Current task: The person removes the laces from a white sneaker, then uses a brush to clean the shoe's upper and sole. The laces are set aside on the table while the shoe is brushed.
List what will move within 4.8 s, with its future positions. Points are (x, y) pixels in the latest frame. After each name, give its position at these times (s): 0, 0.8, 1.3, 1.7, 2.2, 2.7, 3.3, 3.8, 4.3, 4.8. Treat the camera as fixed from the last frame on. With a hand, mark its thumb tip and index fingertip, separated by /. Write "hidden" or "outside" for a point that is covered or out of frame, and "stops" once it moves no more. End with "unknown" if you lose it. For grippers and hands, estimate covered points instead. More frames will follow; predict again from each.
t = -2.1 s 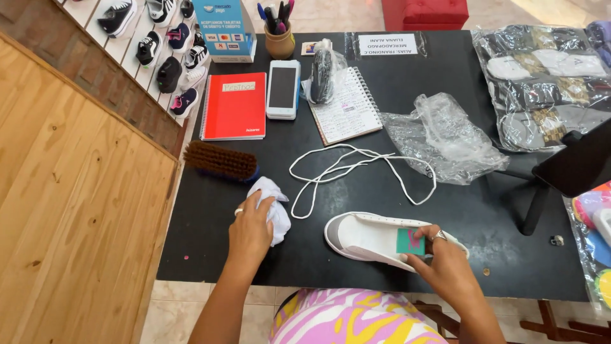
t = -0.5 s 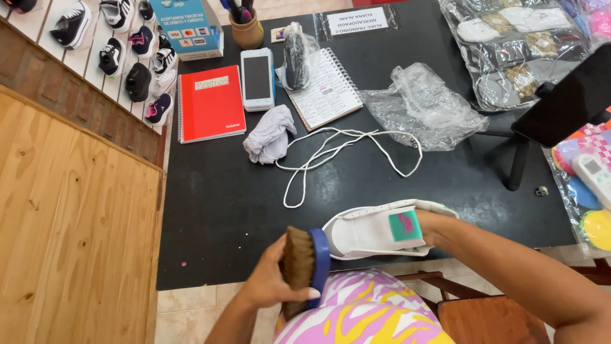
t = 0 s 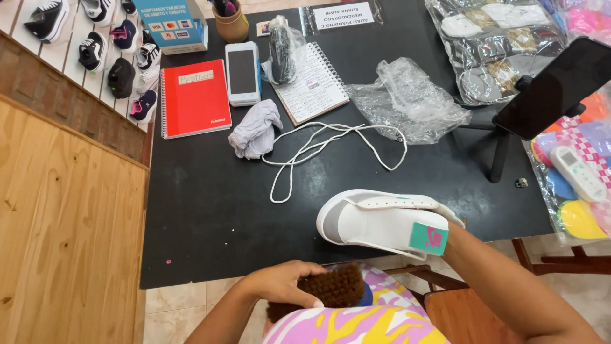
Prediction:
white sneaker with teal logo: (387, 223) (383, 217) (370, 212) (374, 222) (369, 225) (359, 223) (365, 224) (381, 230) (386, 207) (393, 214)
blue shoe brush with brown bristles: (325, 290) (306, 291) (397, 270) (235, 194) (314, 226) (250, 193) (236, 192) (262, 226) (300, 215) (283, 200)
left hand: (320, 305)/(335, 283) (292, 299)/(305, 275) (394, 293)/(399, 255) (252, 214)/(238, 184) (328, 247)/(331, 221) (264, 216)/(261, 186) (257, 202)/(251, 175) (281, 248)/(260, 205) (314, 236)/(300, 197) (299, 222)/(278, 186)
right hand: (412, 231)/(398, 229) (409, 236)/(394, 232) (397, 228)/(382, 223) (391, 219)/(376, 214) (389, 221)/(373, 215) (385, 224)/(370, 216) (373, 216)/(356, 206) (377, 205)/(361, 195) (382, 205)/(365, 194) (382, 197)/(365, 185)

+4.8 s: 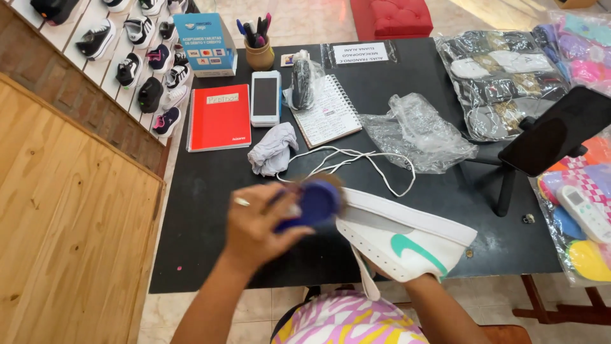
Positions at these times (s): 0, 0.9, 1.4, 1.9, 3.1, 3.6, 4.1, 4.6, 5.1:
white sneaker with teal logo: (399, 237) (365, 225) (355, 210) (359, 216) (358, 221) (358, 222) (365, 217) (372, 207) (385, 218)
blue shoe brush with brown bristles: (304, 205) (343, 193) (320, 282) (288, 253) (328, 237) stops
small green sticker: hidden hidden (350, 207) (359, 207) (359, 214) (271, 215) (206, 215) (210, 212) (210, 212)
left hand: (312, 232)/(296, 197) (355, 216)/(344, 176) (324, 312)/(341, 277) (280, 226)/(270, 246) (356, 218)/(355, 212) (283, 198)/(287, 195) (204, 235)/(205, 217) (386, 235)/(386, 206) (356, 236)/(365, 226)
right hand: (389, 220)/(373, 208) (371, 198)/(354, 188) (384, 210)/(365, 191) (378, 223)/(370, 209) (377, 233)/(366, 215) (378, 234)/(367, 216) (382, 246)/(367, 223) (397, 284)/(377, 253) (410, 288)/(413, 292)

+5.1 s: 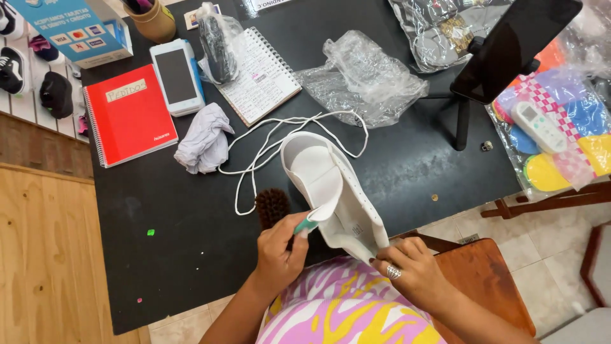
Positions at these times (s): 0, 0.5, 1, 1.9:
left hand: (302, 231)/(312, 215) (285, 197)/(295, 189) (290, 193)/(305, 187) (299, 189)/(297, 173)
right hand: (375, 260)/(379, 263) (375, 269)/(357, 252) (352, 245)/(335, 202) (346, 168)/(332, 169)

